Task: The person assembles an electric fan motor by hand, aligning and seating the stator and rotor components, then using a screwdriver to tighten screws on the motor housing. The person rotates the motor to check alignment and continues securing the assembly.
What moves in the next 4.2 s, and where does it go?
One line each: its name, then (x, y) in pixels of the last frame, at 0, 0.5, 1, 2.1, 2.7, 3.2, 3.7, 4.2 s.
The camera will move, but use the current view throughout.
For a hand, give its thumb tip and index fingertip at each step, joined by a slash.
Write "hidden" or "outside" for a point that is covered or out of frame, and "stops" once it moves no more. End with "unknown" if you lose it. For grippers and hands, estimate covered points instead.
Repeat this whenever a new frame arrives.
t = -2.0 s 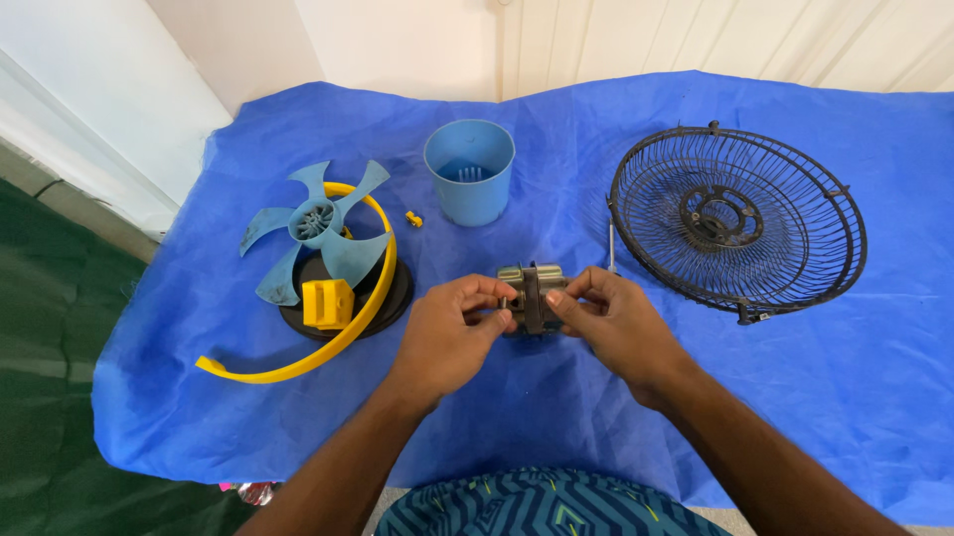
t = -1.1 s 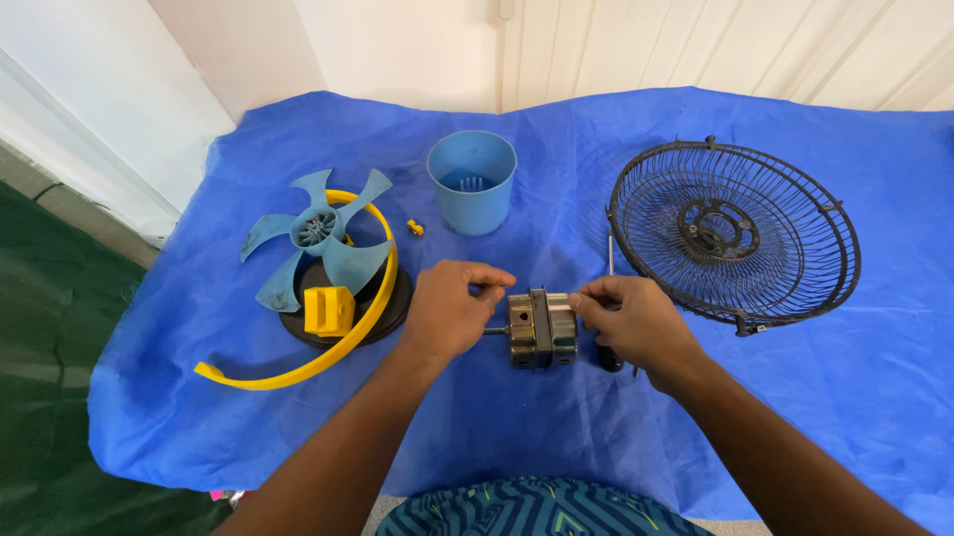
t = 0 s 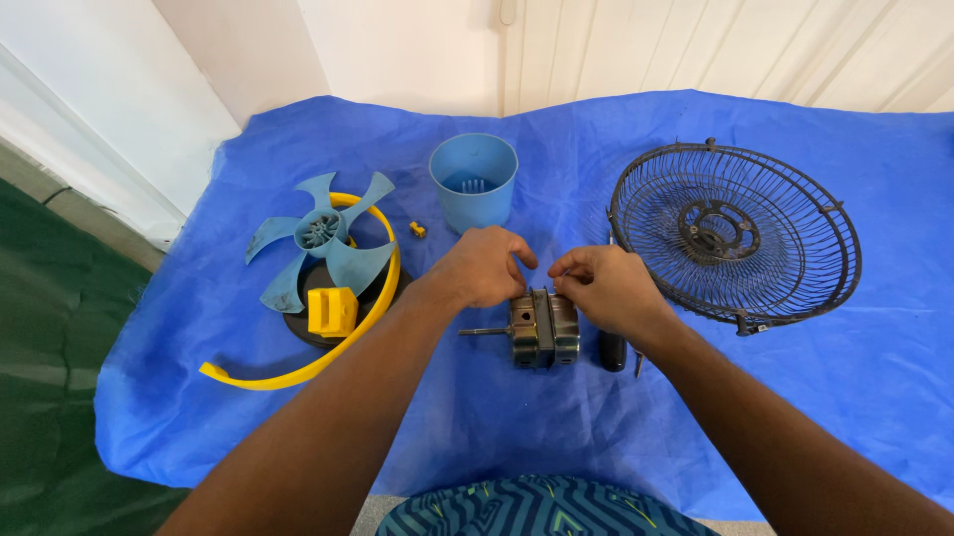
right hand: (560, 285)/(557, 274) (567, 283)/(558, 276) (565, 289)/(557, 281) (554, 289)/(555, 290) (555, 304)/(543, 280) (566, 314)/(556, 291) (549, 313)/(541, 290) (551, 311)/(552, 290)

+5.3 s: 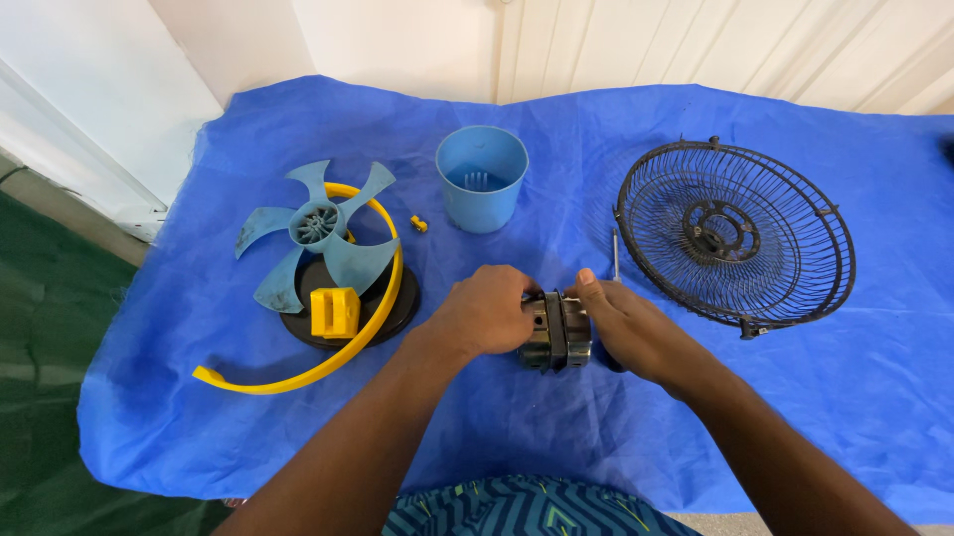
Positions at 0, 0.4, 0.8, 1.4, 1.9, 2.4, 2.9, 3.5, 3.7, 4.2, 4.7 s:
right hand: (584, 276)/(564, 304) (587, 261)/(560, 293) (570, 258)/(550, 293) (597, 253)/(566, 292) (574, 252)/(554, 286) (597, 258)/(568, 295) (575, 257)/(557, 291) (592, 254)/(563, 291) (578, 254)/(559, 290) (576, 239)/(564, 281) (582, 251)/(567, 294)

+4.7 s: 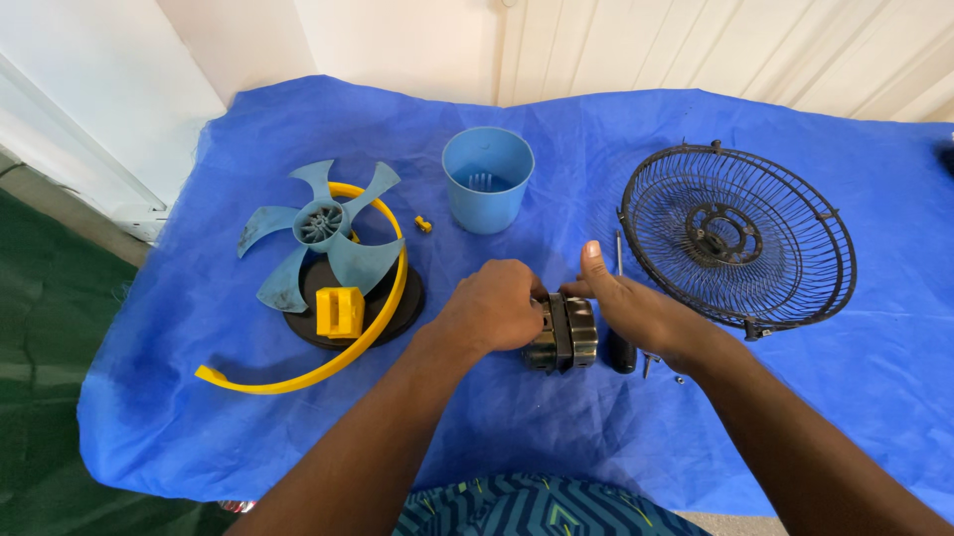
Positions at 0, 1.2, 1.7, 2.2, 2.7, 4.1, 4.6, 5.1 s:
metal fan motor: (562, 332) (551, 334) (552, 334) (557, 323) (553, 324) (531, 337) stops
black-handled screwdriver: (622, 342) (622, 342) (622, 342) (622, 342) (622, 342) (622, 342) (618, 299) (619, 298)
left hand: (532, 312)/(541, 300) (527, 313)/(541, 295) (531, 312)/(532, 287) (548, 305)/(539, 301) (516, 278)/(535, 310) (524, 317)/(515, 325) (515, 316)/(505, 320) (509, 303)/(487, 296)
right hand: (590, 252)/(572, 295) (560, 291)/(558, 300) (532, 311)/(580, 280) (527, 353)/(586, 291) (564, 330)/(576, 296) (553, 324)/(538, 329) (610, 329)/(636, 320) (606, 344)/(639, 319)

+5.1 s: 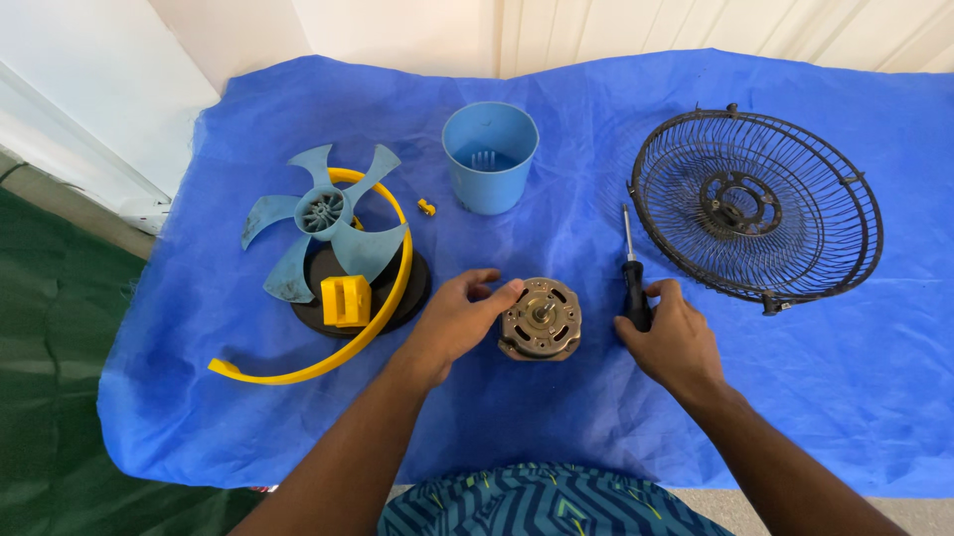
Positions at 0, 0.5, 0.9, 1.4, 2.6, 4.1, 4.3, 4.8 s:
metal fan motor: (540, 320) (546, 327) (546, 327) (546, 327) (548, 322) (557, 335) stops
black-handled screwdriver: (634, 275) (634, 263) (647, 233) (641, 221) (620, 221) (675, 277) (690, 280) (696, 283)
left hand: (519, 285)/(496, 277) (558, 265)/(553, 234) (594, 273)/(613, 241) (602, 274)/(613, 263) (550, 316)/(540, 254) (656, 295)/(686, 234) (665, 304)/(687, 256) (683, 318)/(677, 263)
right hand: (620, 321)/(654, 294) (647, 286)/(669, 264) (668, 221)/(720, 173) (655, 202)/(702, 140) (633, 196)/(656, 133) (699, 259)/(705, 219) (718, 257)/(710, 230) (727, 243)/(708, 217)

